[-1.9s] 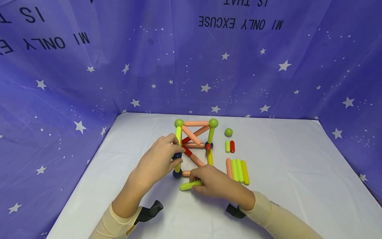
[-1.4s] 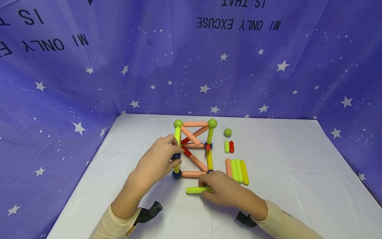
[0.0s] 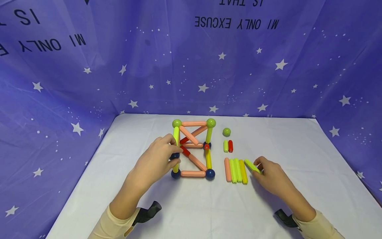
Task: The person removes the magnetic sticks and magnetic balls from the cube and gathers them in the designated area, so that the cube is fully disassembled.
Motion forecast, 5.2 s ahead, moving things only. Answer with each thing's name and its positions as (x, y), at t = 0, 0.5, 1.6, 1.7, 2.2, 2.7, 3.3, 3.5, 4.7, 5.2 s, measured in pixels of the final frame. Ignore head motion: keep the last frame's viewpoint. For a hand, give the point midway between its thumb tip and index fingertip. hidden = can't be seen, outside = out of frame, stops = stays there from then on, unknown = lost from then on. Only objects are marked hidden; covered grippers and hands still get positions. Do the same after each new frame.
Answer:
long lime-green magnetic stick: (252, 167) (247, 171) (242, 171) stops
long pink magnetic stick: (189, 135) (189, 135) (189, 135) (189, 135) (188, 135) (188, 146) (212, 149) (223, 150) (254, 172) hidden
right hand: (253, 169) (248, 173) (216, 153) (212, 150) (189, 142) (190, 150) (216, 154) (227, 155) (255, 177) (235, 160)

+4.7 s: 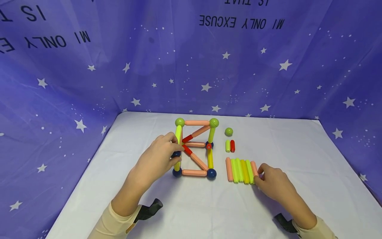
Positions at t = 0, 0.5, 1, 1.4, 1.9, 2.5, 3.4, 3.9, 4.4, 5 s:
short red magnetic stick: (209, 147) (209, 147) (210, 147) (215, 146) (224, 143) (238, 145) (235, 147) stops
right hand: (257, 178) (238, 160) (207, 153) (215, 149) (226, 144) (240, 147) (218, 122) (206, 125) stops

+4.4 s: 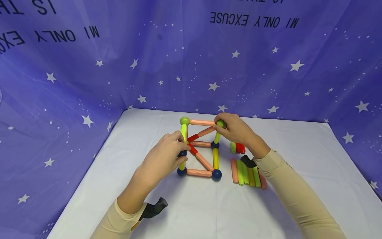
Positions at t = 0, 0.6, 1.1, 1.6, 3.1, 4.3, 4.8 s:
green magnetic ball: (221, 124) (223, 124) (225, 124) (235, 119) (244, 133) stops
long pink magnetic stick: (202, 123) (202, 123) (202, 123) (202, 123) (202, 123) (201, 125) (203, 135)
right hand: (213, 126) (215, 127) (217, 126) (230, 119) (243, 132) (198, 129) (200, 138)

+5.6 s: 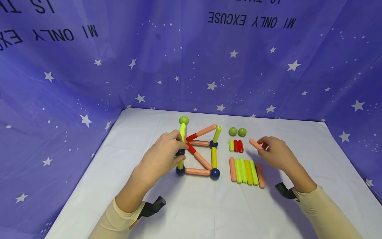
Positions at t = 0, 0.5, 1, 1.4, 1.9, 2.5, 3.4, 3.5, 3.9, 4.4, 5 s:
long pink magnetic stick: (258, 146) (268, 173) stops
long pink magnetic stick: (206, 130) (206, 130) (206, 130) (206, 130) (206, 130) (205, 128) (221, 125) (225, 127) (243, 131) (259, 147) (271, 174)
right hand: (258, 148) (265, 171) (261, 170) (260, 159) (220, 128) (206, 126) (227, 129) (230, 130) (245, 136) (260, 151) (269, 176)

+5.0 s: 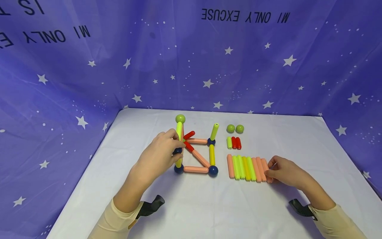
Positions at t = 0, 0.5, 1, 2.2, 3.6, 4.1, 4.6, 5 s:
long lime-green magnetic stick: (214, 131) (214, 131) (214, 131) (228, 149) (273, 171) (269, 167) stops
right hand: (267, 172) (257, 156) (219, 131) (230, 149) (273, 171) (256, 152) (205, 135) (188, 136)

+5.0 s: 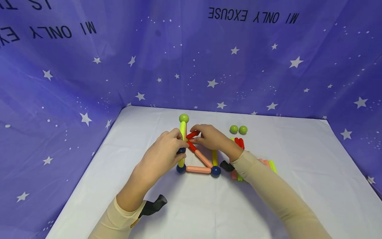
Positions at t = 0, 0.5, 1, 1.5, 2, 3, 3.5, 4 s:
short red magnetic stick: (193, 135) (200, 136) (236, 138) (255, 142) (247, 144) stops
magnetic stick-and-ball cube frame: (197, 149) (197, 149) (198, 149) (198, 149) (198, 149) (195, 146) (186, 146) (184, 156)
dark blue magnetic ball: (181, 151) (181, 151) (181, 151) (181, 151) (182, 151) (180, 150) (188, 149) (203, 150)
left hand: (186, 154) (186, 154) (186, 154) (186, 154) (186, 154) (184, 115) (169, 120) (164, 151)
right hand: (192, 136) (200, 135) (238, 139) (255, 145) (250, 144) (174, 151) (184, 150) (198, 153)

